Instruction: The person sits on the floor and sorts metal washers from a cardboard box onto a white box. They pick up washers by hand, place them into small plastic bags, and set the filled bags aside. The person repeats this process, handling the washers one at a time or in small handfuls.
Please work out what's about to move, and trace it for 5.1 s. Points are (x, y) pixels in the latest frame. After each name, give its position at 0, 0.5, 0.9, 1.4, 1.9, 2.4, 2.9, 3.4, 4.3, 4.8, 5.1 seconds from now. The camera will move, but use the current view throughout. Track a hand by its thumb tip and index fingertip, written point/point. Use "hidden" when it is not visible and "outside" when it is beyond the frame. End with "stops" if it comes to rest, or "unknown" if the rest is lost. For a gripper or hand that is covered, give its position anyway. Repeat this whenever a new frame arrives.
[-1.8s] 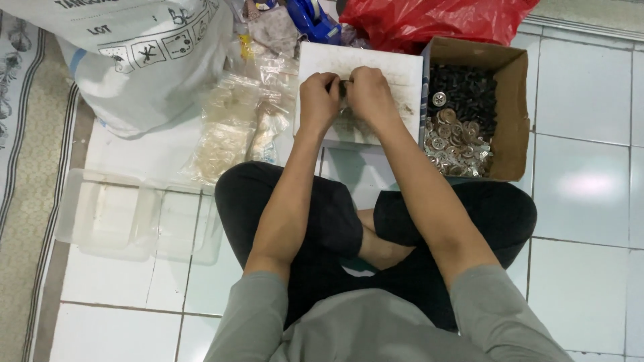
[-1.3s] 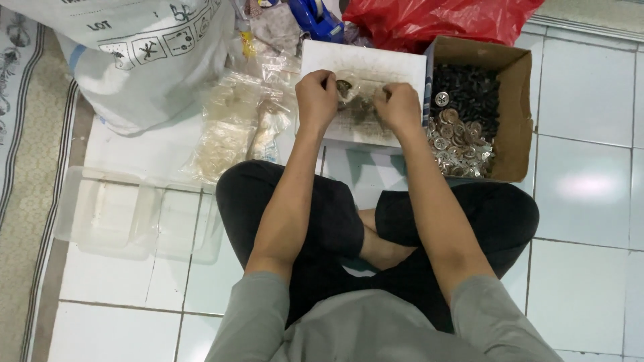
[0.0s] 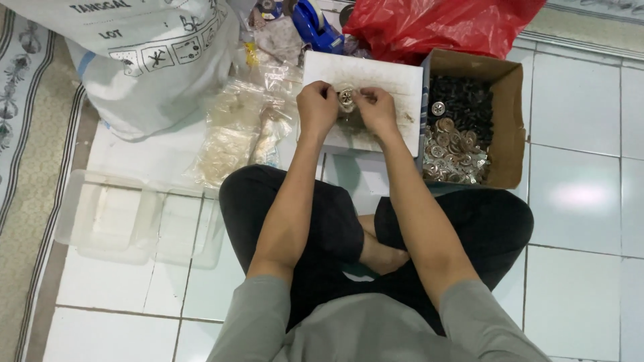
small clear plastic bag of washers: (346, 107) (353, 108) (362, 101) (358, 111) (356, 112) (355, 112) (358, 108) stops
left hand: (331, 90)/(334, 90) (346, 105)/(346, 103) (353, 88)/(349, 88) (364, 115)/(367, 89) (353, 138)/(358, 131) (345, 161)/(349, 162) (361, 123)/(368, 102) (351, 118)/(361, 95) (356, 154)/(353, 149) (346, 168)/(344, 168) (369, 149)/(365, 128)
right hand: (353, 93)/(361, 92) (351, 103)/(348, 95) (381, 85)/(385, 67) (371, 135)/(366, 124) (376, 120)/(369, 101) (359, 124)/(347, 104) (357, 151)/(363, 141) (369, 163)/(372, 161) (369, 154)/(365, 125) (358, 168)/(357, 130) (364, 159)/(366, 155)

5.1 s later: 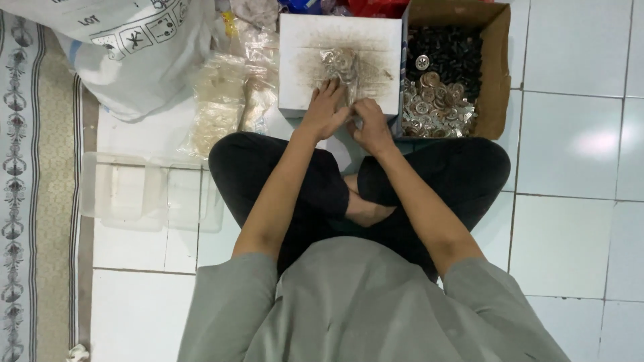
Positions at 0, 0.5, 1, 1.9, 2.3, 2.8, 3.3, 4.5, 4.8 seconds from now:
left hand: (349, 109)/(346, 88) (337, 107)/(342, 80) (335, 110)/(333, 104) (334, 126)/(333, 121) (332, 104)/(335, 107) (335, 85)/(332, 75) (325, 85)/(324, 72) (334, 78)/(331, 80) (334, 79)/(327, 77)
right hand: (348, 120)/(349, 115) (360, 111)/(361, 108) (361, 113)/(360, 95) (361, 113)/(351, 107) (353, 120)/(348, 112) (354, 83)/(355, 92) (360, 81)/(363, 72) (353, 79)/(364, 90) (340, 101)/(344, 75)

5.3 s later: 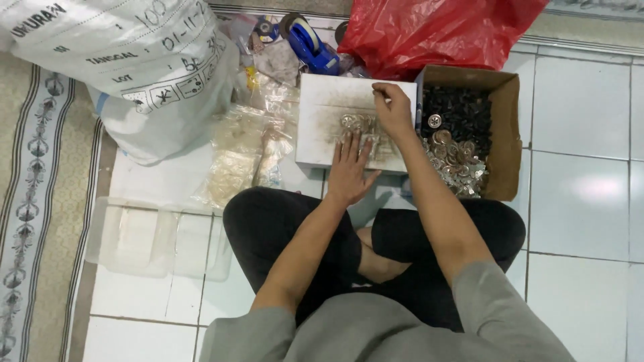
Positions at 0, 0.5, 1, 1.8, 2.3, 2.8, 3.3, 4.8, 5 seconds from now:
small clear plastic bag of washers: (357, 128) (355, 123) (356, 124) (357, 123) (360, 121) (360, 123) (361, 124) (376, 132) (371, 132)
blue tape dispenser: (312, 46) (312, 46) (312, 46) (318, 45) (318, 44) (327, 53) stops
left hand: (382, 169)/(370, 137) (384, 167)/(374, 135) (384, 166)/(373, 135) (379, 171)/(374, 133) (375, 171)/(375, 131) (376, 174)/(376, 132) (378, 177)/(376, 139) (354, 123)/(359, 115) (353, 123)/(352, 117)
right hand: (377, 93)/(372, 84) (328, 46)/(329, 52) (327, 44)/(329, 48) (336, 46)/(337, 53) (343, 58)/(344, 58) (353, 55)/(350, 54) (371, 130)/(381, 124) (406, 124)/(403, 122) (391, 129)/(392, 120)

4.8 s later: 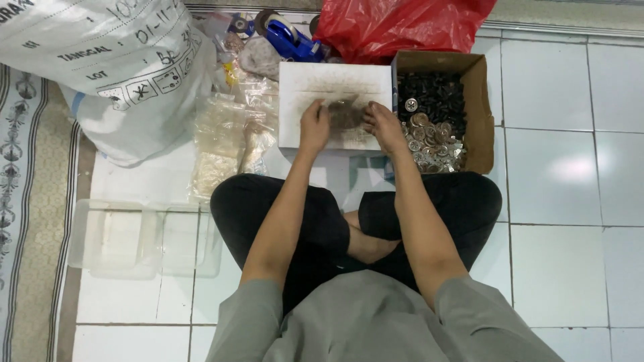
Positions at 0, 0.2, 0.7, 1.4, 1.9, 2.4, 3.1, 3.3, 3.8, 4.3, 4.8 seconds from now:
small clear plastic bag of washers: (345, 115) (340, 114) (344, 113) (341, 121) (340, 118) (339, 118) (186, 196) (173, 222) (196, 220) (204, 217) (204, 217)
clear plastic container: (123, 239) (123, 239) (123, 239) (123, 239) (123, 239) (123, 239) (123, 239) (123, 239) (123, 239) (123, 239) (144, 229)
left hand: (323, 107)/(328, 99) (322, 106)/(321, 102) (352, 117)/(337, 110) (341, 139)/(330, 111) (324, 115)/(320, 113) (337, 118)/(329, 114) (180, 207)/(182, 201) (174, 233)/(177, 233) (222, 233)/(209, 218) (190, 220)/(168, 211) (164, 207)/(152, 201)
right hand: (371, 104)/(370, 104) (357, 109)/(358, 101) (359, 111)/(365, 116) (344, 131)/(351, 106) (354, 118)/(358, 117) (344, 111)/(346, 110) (196, 172)/(199, 176) (185, 197)/(184, 203) (201, 163)/(191, 158) (357, 128)/(353, 121) (395, 137)/(394, 127)

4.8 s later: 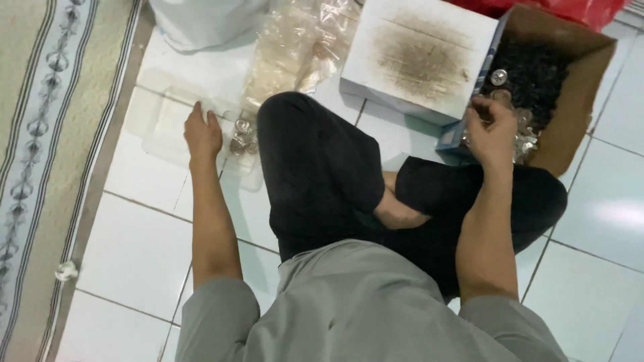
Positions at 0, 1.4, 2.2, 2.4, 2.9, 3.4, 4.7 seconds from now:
clear plastic container: (183, 129) (173, 120) stops
handful of metal washers: hidden hidden hidden hidden (496, 116) (512, 115) (436, 56)
left hand: (208, 112)/(197, 103) (488, 125)/(519, 111) (498, 128)/(500, 110) (493, 126)/(495, 117) (503, 114)/(498, 115) (519, 115)/(506, 114) (423, 55)/(418, 54)
right hand: (469, 110)/(472, 98) (494, 139)/(510, 123) (499, 134)/(499, 123) (513, 132)/(515, 123) (493, 127)/(498, 121) (511, 120)/(522, 111) (450, 57)/(453, 34)

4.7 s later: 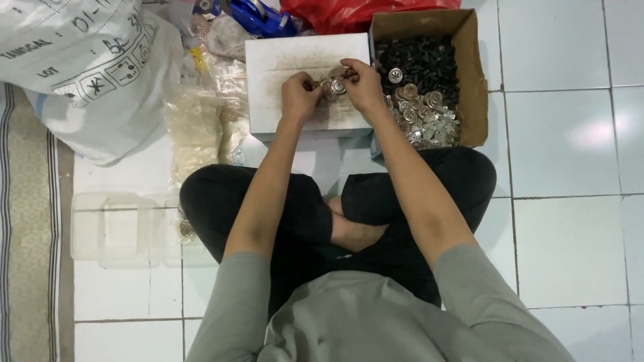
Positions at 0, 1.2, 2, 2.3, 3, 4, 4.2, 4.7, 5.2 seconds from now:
handful of metal washers: (335, 83) (318, 88) (327, 91) stops
handful of metal washers: hidden hidden hidden (399, 106) (414, 109) (323, 68) (325, 69) (323, 73) (329, 71)
left hand: (321, 88)/(315, 90) (348, 107)/(353, 96) (400, 105)/(406, 105) (400, 101)/(405, 97) (407, 108)/(406, 105) (306, 78)/(312, 68) (305, 79)/(311, 68) (316, 90)/(314, 70) (317, 100)/(317, 80)
right hand: (345, 80)/(339, 62) (398, 91)/(400, 80) (401, 126)/(398, 117) (403, 126)/(401, 123) (414, 110)/(420, 108) (330, 68)/(326, 64) (332, 69)/(329, 61) (330, 77)/(333, 70) (350, 71)/(352, 66)

